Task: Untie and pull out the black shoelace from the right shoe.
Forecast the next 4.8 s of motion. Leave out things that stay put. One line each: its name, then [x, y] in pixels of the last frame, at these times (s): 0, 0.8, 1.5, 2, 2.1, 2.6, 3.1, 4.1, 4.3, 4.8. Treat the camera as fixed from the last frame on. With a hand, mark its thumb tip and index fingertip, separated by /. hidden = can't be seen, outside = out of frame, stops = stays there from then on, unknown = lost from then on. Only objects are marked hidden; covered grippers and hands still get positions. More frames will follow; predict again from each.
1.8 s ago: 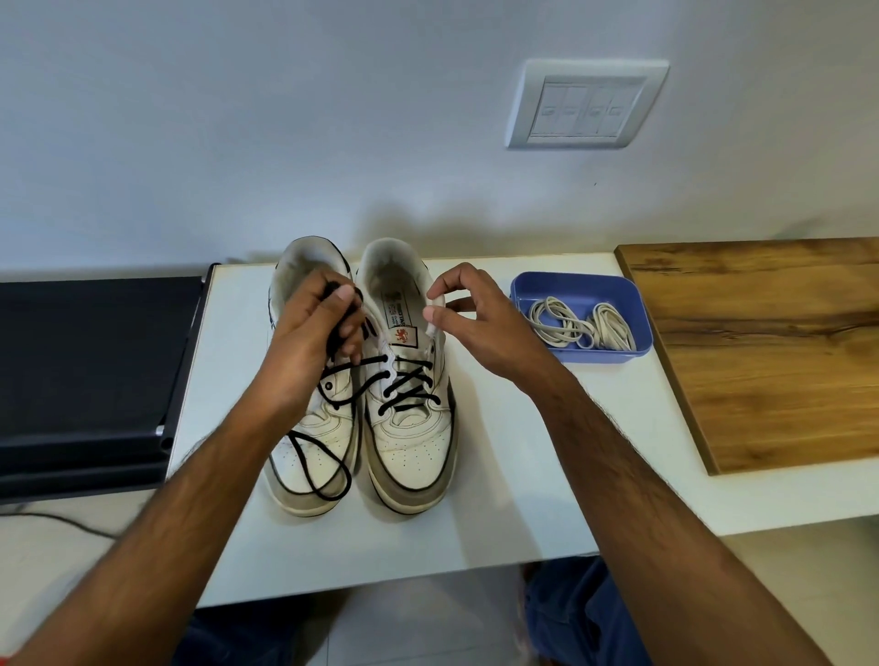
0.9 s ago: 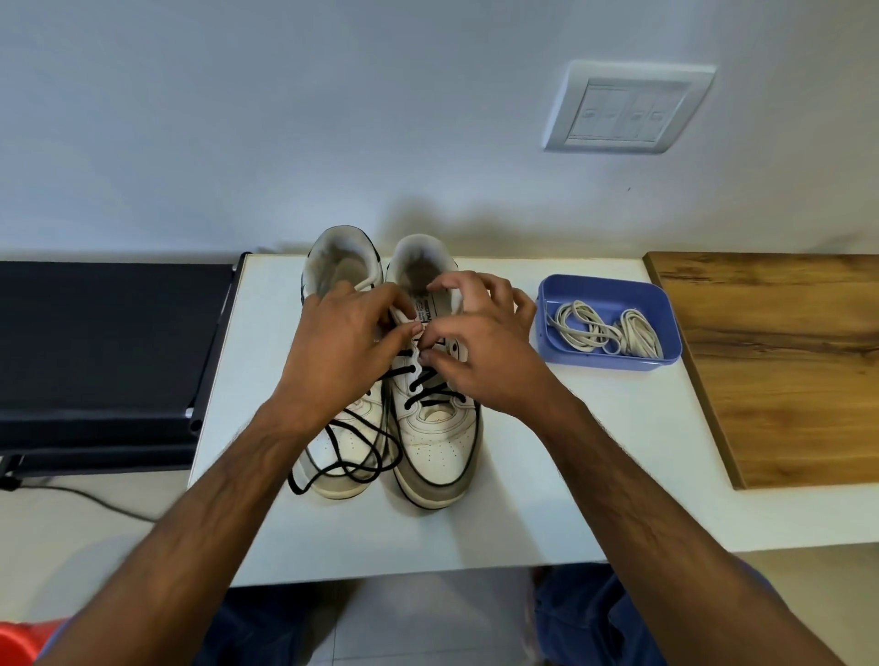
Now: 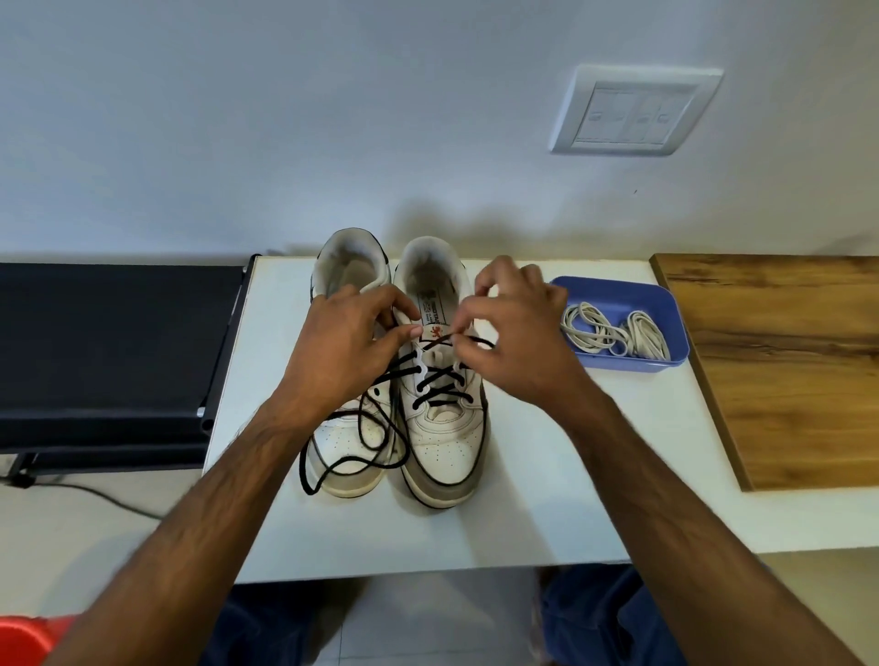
black shoelace: [398, 398] [427, 383] [412, 395] [436, 376] [439, 374] [447, 385] [417, 394] [416, 391] [414, 389] [437, 377]
left hand: [422, 326]/[415, 317] [419, 328]/[412, 318] [417, 328]/[410, 318] [422, 325]/[412, 318] [420, 325]/[413, 317] [426, 360]/[418, 349] [405, 360]/[415, 347] stops
right hand: [463, 331]/[465, 328] [469, 317]/[471, 317] [432, 351]/[430, 348] [529, 314]/[530, 321] [523, 327]/[531, 335] [477, 334]/[469, 332] [426, 364]/[422, 359] [435, 355]/[428, 341] [423, 361]/[420, 358] [484, 319]/[482, 308]

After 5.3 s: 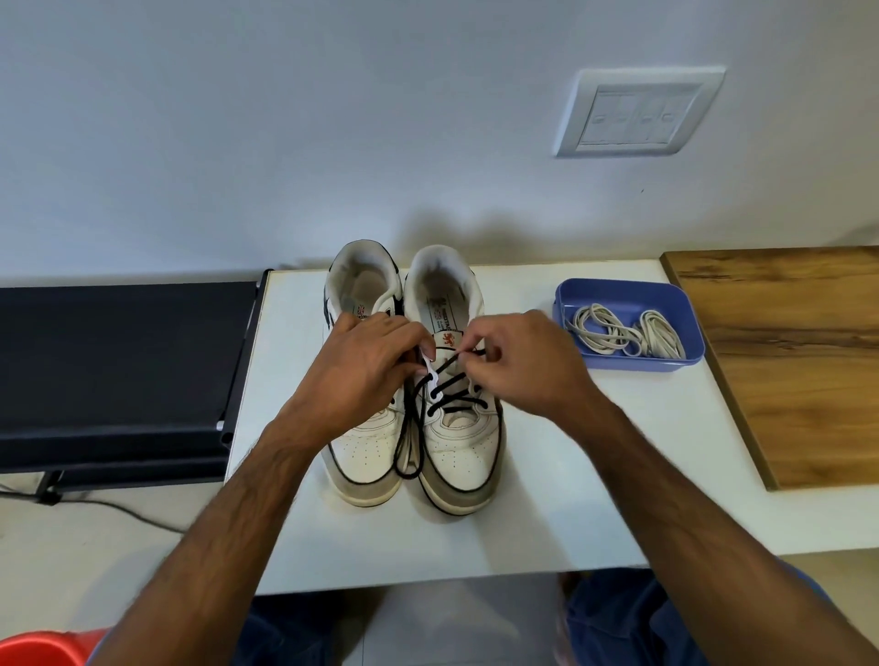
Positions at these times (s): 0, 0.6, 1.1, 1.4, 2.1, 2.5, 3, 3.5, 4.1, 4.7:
black shoelace: [442, 389] [429, 394] [484, 375] [449, 383] [503, 380] [494, 383] [481, 389] [492, 383] [471, 388] [488, 387]
left hand: [421, 369]/[425, 355] [418, 370]/[424, 356] [420, 371]/[427, 357] [419, 370]/[426, 356] [419, 367]/[429, 356] [458, 377]/[442, 364] [434, 367]/[422, 371] [469, 372]/[457, 353] [375, 304]/[390, 309] [464, 365]/[458, 360]
right hand: [462, 353]/[458, 353] [437, 377]/[429, 360] [527, 323]/[526, 312] [447, 367]/[436, 352] [548, 345]/[550, 355] [467, 317]/[498, 332] [481, 327]/[490, 342] stops

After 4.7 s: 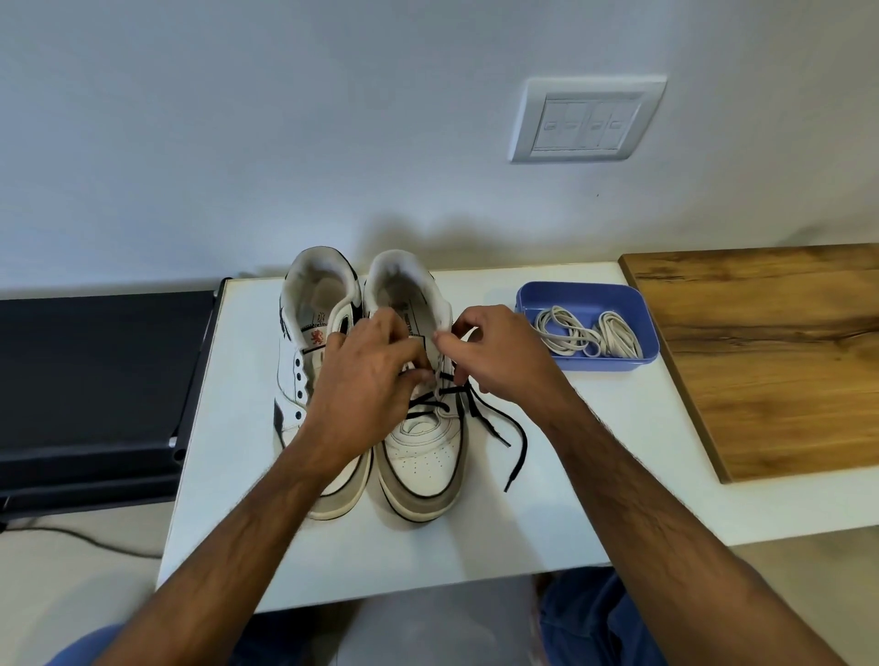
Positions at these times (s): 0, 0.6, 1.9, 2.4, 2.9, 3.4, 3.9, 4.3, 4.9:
black shoelace: [448, 391] [452, 391] [433, 406] [446, 402] [441, 404] [390, 403] [428, 403] [385, 403] [385, 403]
left hand: [424, 370]/[417, 365] [418, 370]/[414, 345] [421, 400]/[409, 383] [429, 391]/[426, 390] [435, 399]/[420, 389] [390, 341]/[381, 358] [419, 385]/[409, 382] [369, 321]/[362, 326] [396, 345]/[394, 347]
right hand: [438, 331]/[451, 347] [434, 331]/[450, 347] [420, 357]/[456, 351] [439, 367]/[453, 383] stops

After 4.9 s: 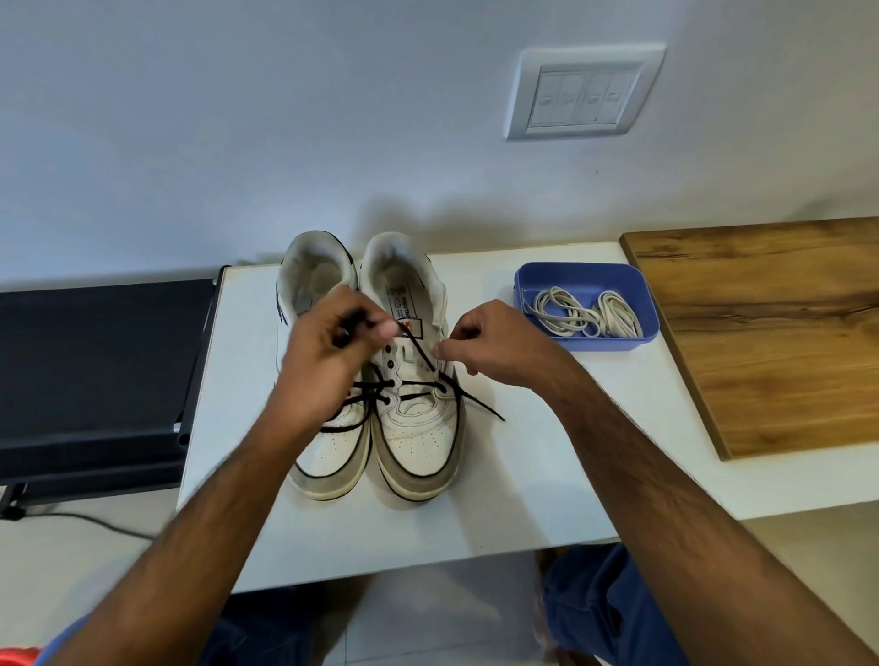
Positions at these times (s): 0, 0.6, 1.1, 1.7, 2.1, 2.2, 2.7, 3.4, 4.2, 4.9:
black shoelace: [382, 384] [417, 376] [381, 377] [412, 375] [414, 378] [412, 373] [342, 394] [374, 394] [362, 397] [354, 403]
left hand: [391, 326]/[389, 328] [420, 381]/[425, 353] [378, 314]/[378, 320] [422, 378]/[417, 358] [414, 372]/[406, 370] [408, 369]/[402, 370] [342, 379]/[314, 407] [393, 349]/[385, 345] [379, 351]/[385, 351] [374, 349]/[384, 349]
right hand: [432, 347]/[453, 363] [432, 348]/[448, 360] [436, 348]/[455, 362] [430, 347]/[450, 361] [431, 349]/[449, 361] [436, 348]/[451, 360] [420, 349]/[455, 360] [430, 375]/[439, 370] [427, 368]/[437, 359] [394, 378]/[395, 374]

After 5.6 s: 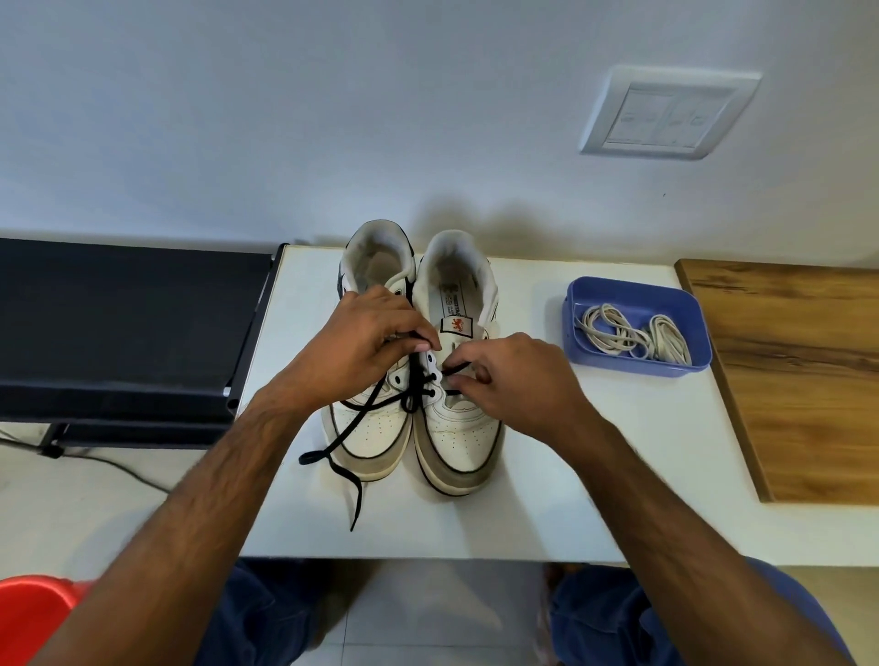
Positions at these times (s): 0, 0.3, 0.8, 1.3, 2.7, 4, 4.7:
black shoelace: [409, 393] [416, 390] [414, 390] [427, 392] [457, 383] [445, 385] [447, 380]
left hand: [429, 342]/[438, 343] [430, 343]/[437, 342] [428, 342]/[437, 342] [431, 343]/[440, 340] [455, 375]/[447, 387] [453, 332]/[454, 362] [452, 373]/[449, 371]
right hand: [442, 373]/[440, 361] [524, 328]/[530, 327] [440, 371]/[433, 357] [560, 354]/[560, 360] [501, 349]/[517, 374] [496, 349]/[502, 370] [495, 348]/[506, 370]

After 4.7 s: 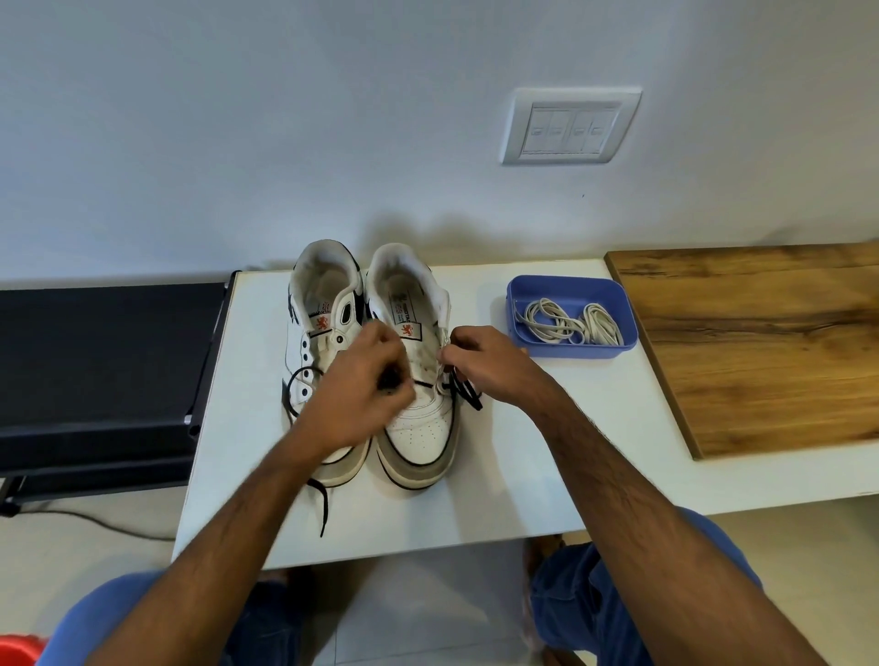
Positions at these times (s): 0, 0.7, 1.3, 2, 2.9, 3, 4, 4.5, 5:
black shoelace: [396, 380] [408, 382] [393, 388] [383, 384] [319, 365] [319, 363] [426, 395] [418, 401] [418, 398]
left hand: [399, 373]/[397, 372] [424, 390]/[423, 378] [402, 341]/[397, 345] [387, 349]/[393, 351] [256, 289]/[259, 296] [279, 287]/[284, 291] [387, 379]/[370, 390] [383, 375]/[371, 360] [372, 353]/[366, 376]
right hand: [440, 347]/[451, 366] [437, 346]/[447, 366] [439, 346]/[448, 366] [440, 345]/[449, 363] [439, 345]/[446, 363] [437, 347]/[446, 364] [422, 346]/[432, 357] stops

